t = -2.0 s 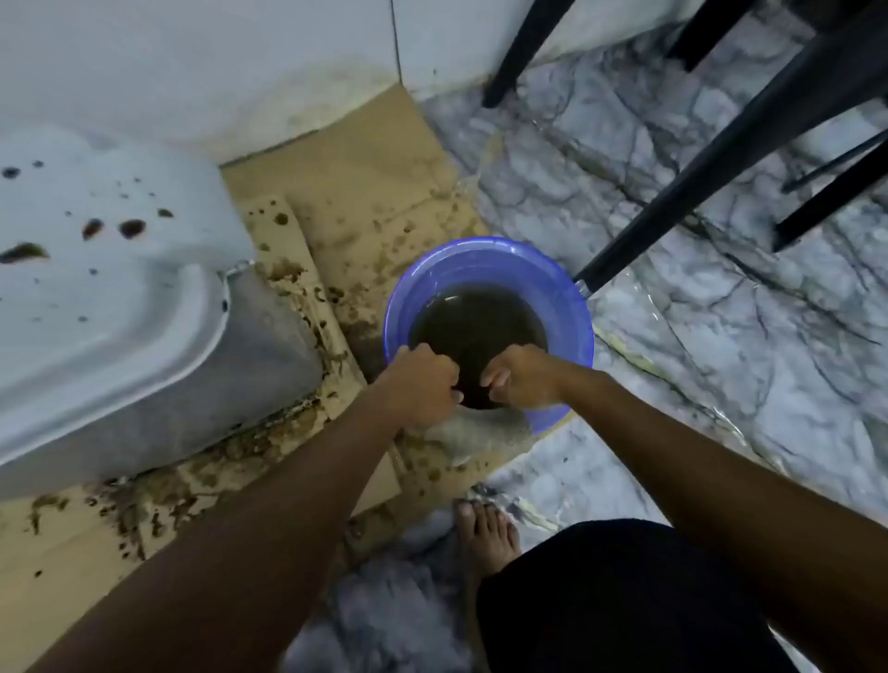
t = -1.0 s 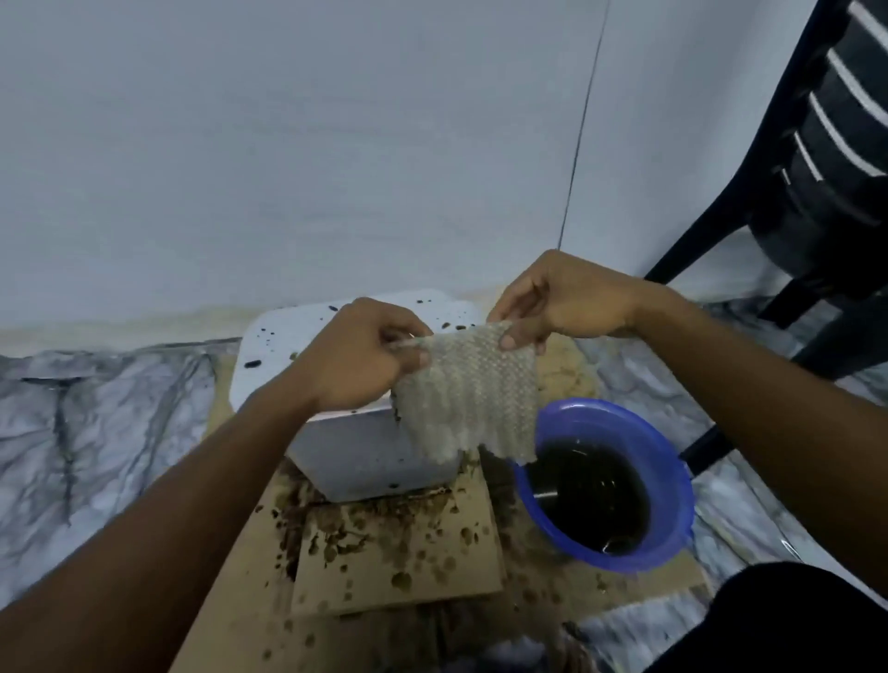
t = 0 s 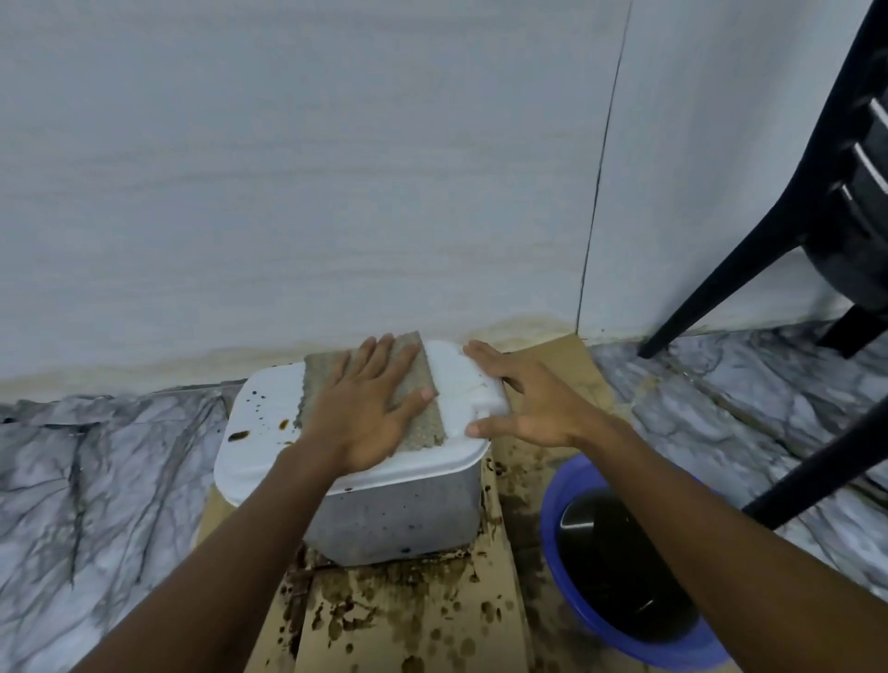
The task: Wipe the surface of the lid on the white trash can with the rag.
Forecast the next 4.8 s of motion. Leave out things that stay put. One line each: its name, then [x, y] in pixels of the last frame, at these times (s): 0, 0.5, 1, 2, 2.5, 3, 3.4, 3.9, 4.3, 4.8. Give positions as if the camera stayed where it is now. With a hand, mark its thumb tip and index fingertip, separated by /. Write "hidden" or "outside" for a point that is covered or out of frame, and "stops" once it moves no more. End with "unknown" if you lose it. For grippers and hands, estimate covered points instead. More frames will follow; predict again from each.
grey-beige rag: [377, 391] [388, 407] [384, 400] [307, 412] [293, 429] [303, 434] [331, 406] [334, 393] [290, 401] [279, 432]
left hand: [426, 386]/[412, 338] [437, 401]/[428, 348] [436, 392]/[419, 341] [356, 398]/[339, 351] [339, 416]/[325, 365] [350, 421]/[334, 370] [383, 392]/[363, 347] [389, 375]/[367, 335] [304, 384]/[275, 348] [291, 423]/[277, 380]
right hand: [463, 432]/[468, 348] [475, 442]/[474, 352] [469, 465]/[474, 347] [458, 470]/[471, 345] [425, 443]/[450, 337] [414, 400]/[412, 363] [419, 397]/[409, 364] [419, 397]/[407, 365] [417, 396]/[405, 363] [418, 383]/[406, 355]

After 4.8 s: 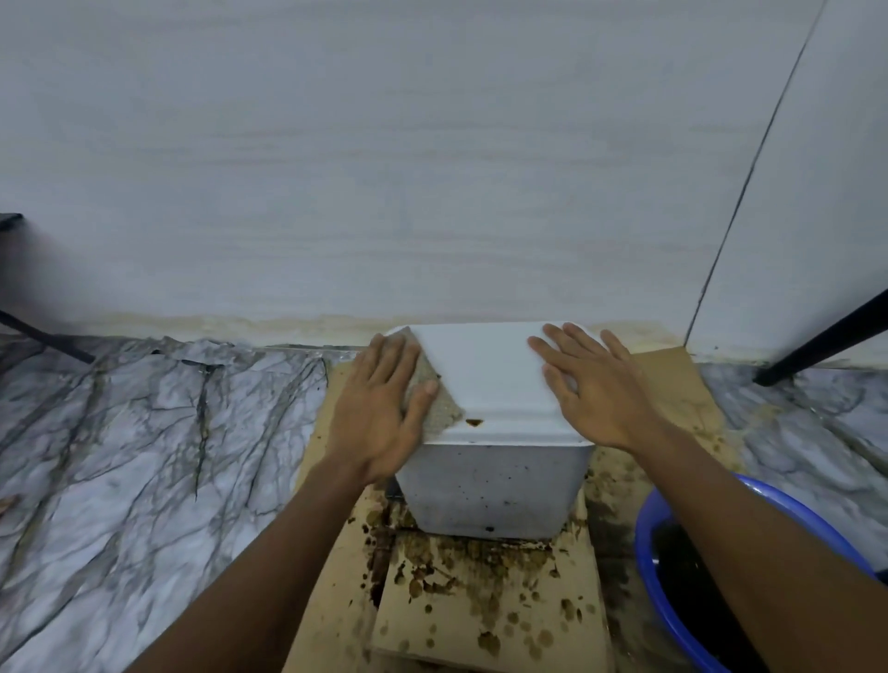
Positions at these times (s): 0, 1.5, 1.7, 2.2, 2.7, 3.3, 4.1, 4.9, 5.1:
grey-beige rag: [413, 389] [476, 391] [408, 396] [439, 394] [431, 364] [415, 396] [438, 353] [455, 396] [505, 393]
left hand: [430, 382]/[413, 342] [536, 415]/[525, 347] [439, 415]/[438, 355] [493, 413]/[478, 351] [462, 348]/[434, 311] [447, 377]/[408, 344] [458, 342]/[420, 310] [485, 423]/[471, 368] [522, 429]/[518, 363]
right hand: [553, 363]/[534, 336] [559, 368]/[541, 338] [550, 369]/[534, 340] [553, 369]/[537, 342] [551, 368]/[536, 343] [551, 372]/[536, 345] [550, 370]/[535, 345] [551, 367]/[537, 341] [570, 363]/[551, 342]

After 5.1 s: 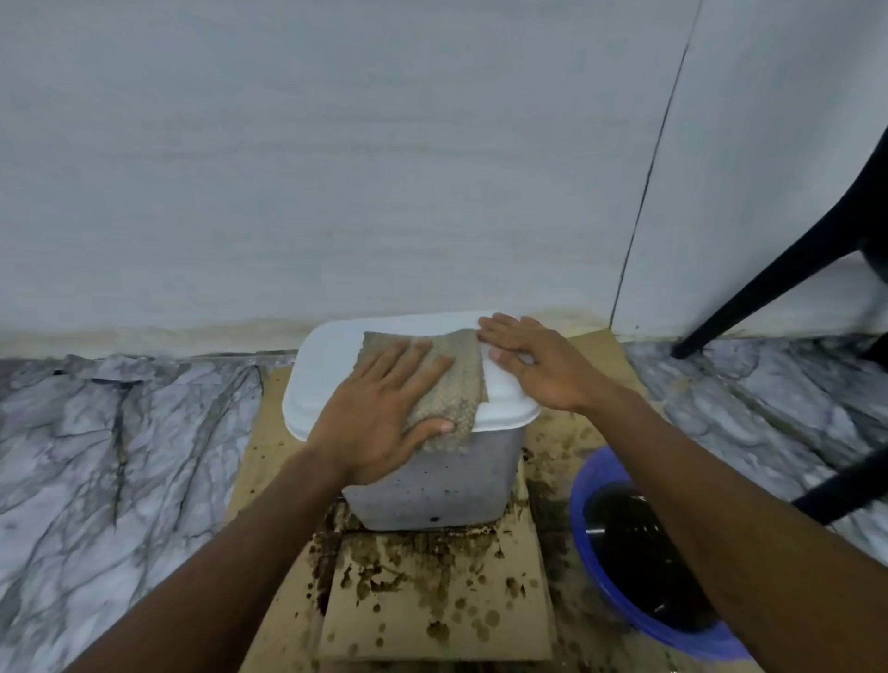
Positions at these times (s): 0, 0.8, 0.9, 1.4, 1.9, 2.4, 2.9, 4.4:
grey-beige rag: [430, 383] [342, 395] [335, 396] [481, 384] [492, 361] [457, 387] [497, 375] [459, 378]
left hand: [448, 417]/[443, 353] [350, 435]/[346, 365] [346, 434]/[336, 364] [515, 420]/[487, 351] [544, 369]/[503, 319] [494, 429]/[462, 352] [541, 404]/[497, 335] [504, 425]/[459, 348]
right hand: [492, 349]/[475, 331] [495, 349]/[476, 335] [495, 349]/[476, 333] [520, 355]/[497, 332] [527, 332]/[505, 316] [527, 323]/[499, 318] [532, 320]/[500, 312] [513, 347]/[498, 324]

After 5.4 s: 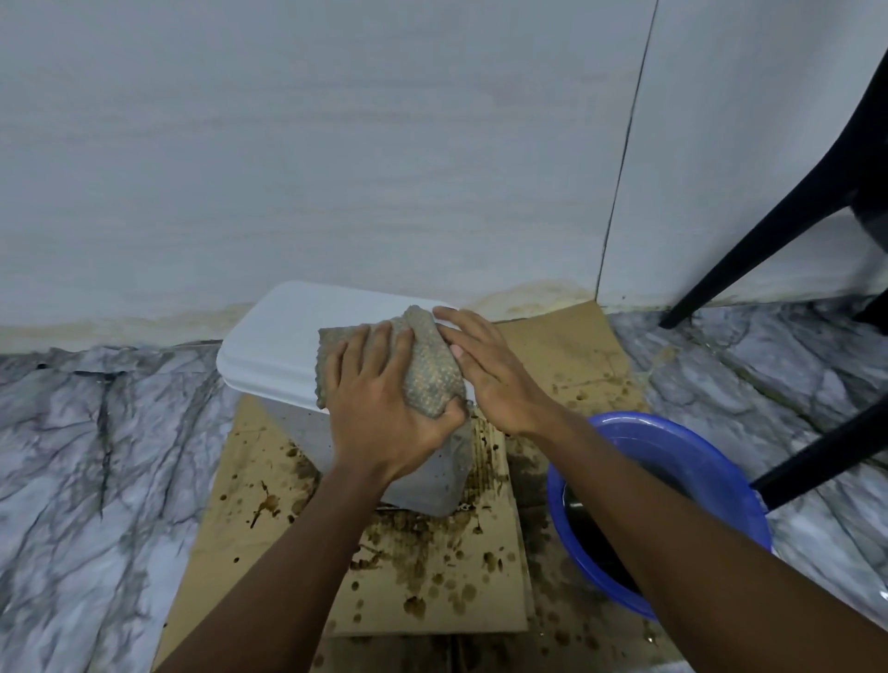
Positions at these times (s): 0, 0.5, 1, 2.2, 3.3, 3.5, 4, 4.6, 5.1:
grey-beige rag: [405, 366] [406, 369] [402, 363] [398, 357] [380, 368] [402, 358] [303, 315] [296, 325] [332, 293]
left hand: [455, 396]/[403, 337] [456, 404]/[407, 341] [453, 396]/[411, 329] [452, 389]/[414, 330] [436, 414]/[395, 330] [466, 396]/[409, 322] [344, 315]/[319, 279] [339, 324]/[322, 295] [359, 292]/[360, 276]
right hand: [454, 344]/[435, 323] [458, 342]/[443, 312] [456, 339]/[433, 316] [458, 339]/[439, 312] [455, 342]/[434, 317] [457, 340]/[439, 312] [445, 342]/[427, 317] [440, 344]/[435, 317] [327, 417]/[343, 357]

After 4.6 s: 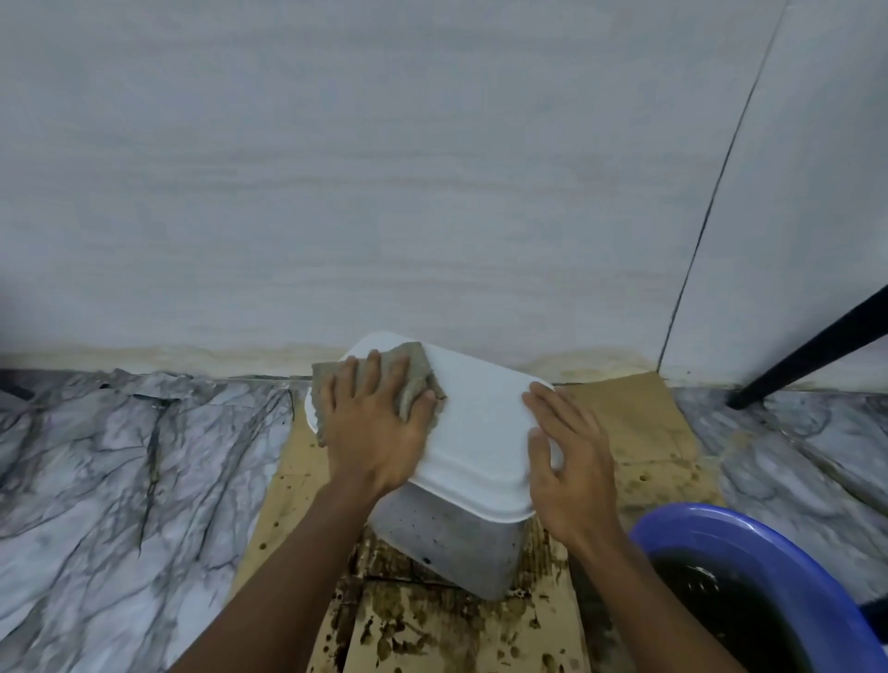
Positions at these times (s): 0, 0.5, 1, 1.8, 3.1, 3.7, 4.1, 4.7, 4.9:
grey-beige rag: [383, 386] [416, 354] [393, 401] [500, 459] [522, 488] [562, 486] [543, 500] [551, 494] [570, 480]
white lidded trash can: [441, 458] [445, 449] [449, 463] [530, 473] [543, 468] stops
left hand: [430, 392]/[407, 356] [448, 358]/[441, 338] [428, 396]/[404, 352] [527, 442]/[484, 375] [554, 529]/[523, 422] [630, 557]/[571, 422] [579, 562]/[549, 443] [582, 538]/[557, 434] [679, 527]/[612, 429]
right hand: [537, 424]/[527, 392] [413, 490]/[429, 425] [497, 442]/[491, 375] [537, 397]/[556, 352] [552, 408]/[540, 371] [579, 411]/[559, 382] [596, 415]/[576, 383] [591, 414]/[576, 380] [601, 413]/[580, 384]

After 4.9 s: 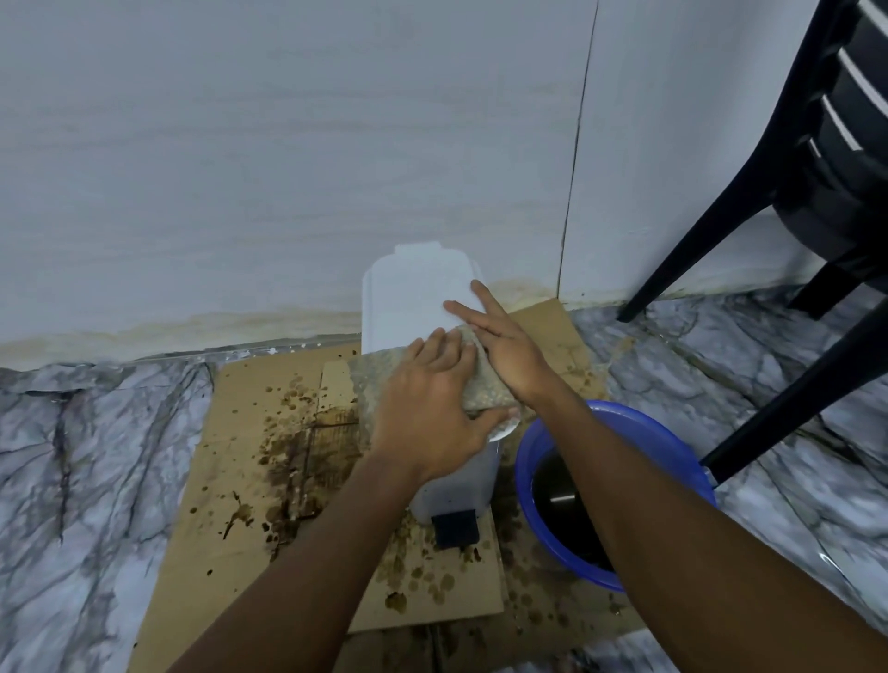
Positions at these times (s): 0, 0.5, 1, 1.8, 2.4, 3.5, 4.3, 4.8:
grey-beige rag: [433, 383] [417, 394] [422, 403] [412, 380] [407, 302] [324, 323] [311, 360] [344, 355]
white lidded trash can: [441, 389] [441, 389] [441, 389] [441, 389] [441, 389] [365, 387] [353, 375] [352, 374]
left hand: [517, 403]/[470, 336] [437, 429]/[424, 356] [484, 433]/[460, 364] [443, 386]/[417, 318] [469, 291]/[459, 251] [373, 280]/[370, 286] [330, 376]/[319, 308] [371, 354]/[358, 299]
right hand: [466, 327]/[444, 303] [464, 329]/[446, 305] [463, 328]/[445, 301] [464, 328]/[446, 303] [442, 350]/[461, 309] [332, 401]/[354, 321] [397, 313]/[388, 285] [409, 310]/[394, 287]

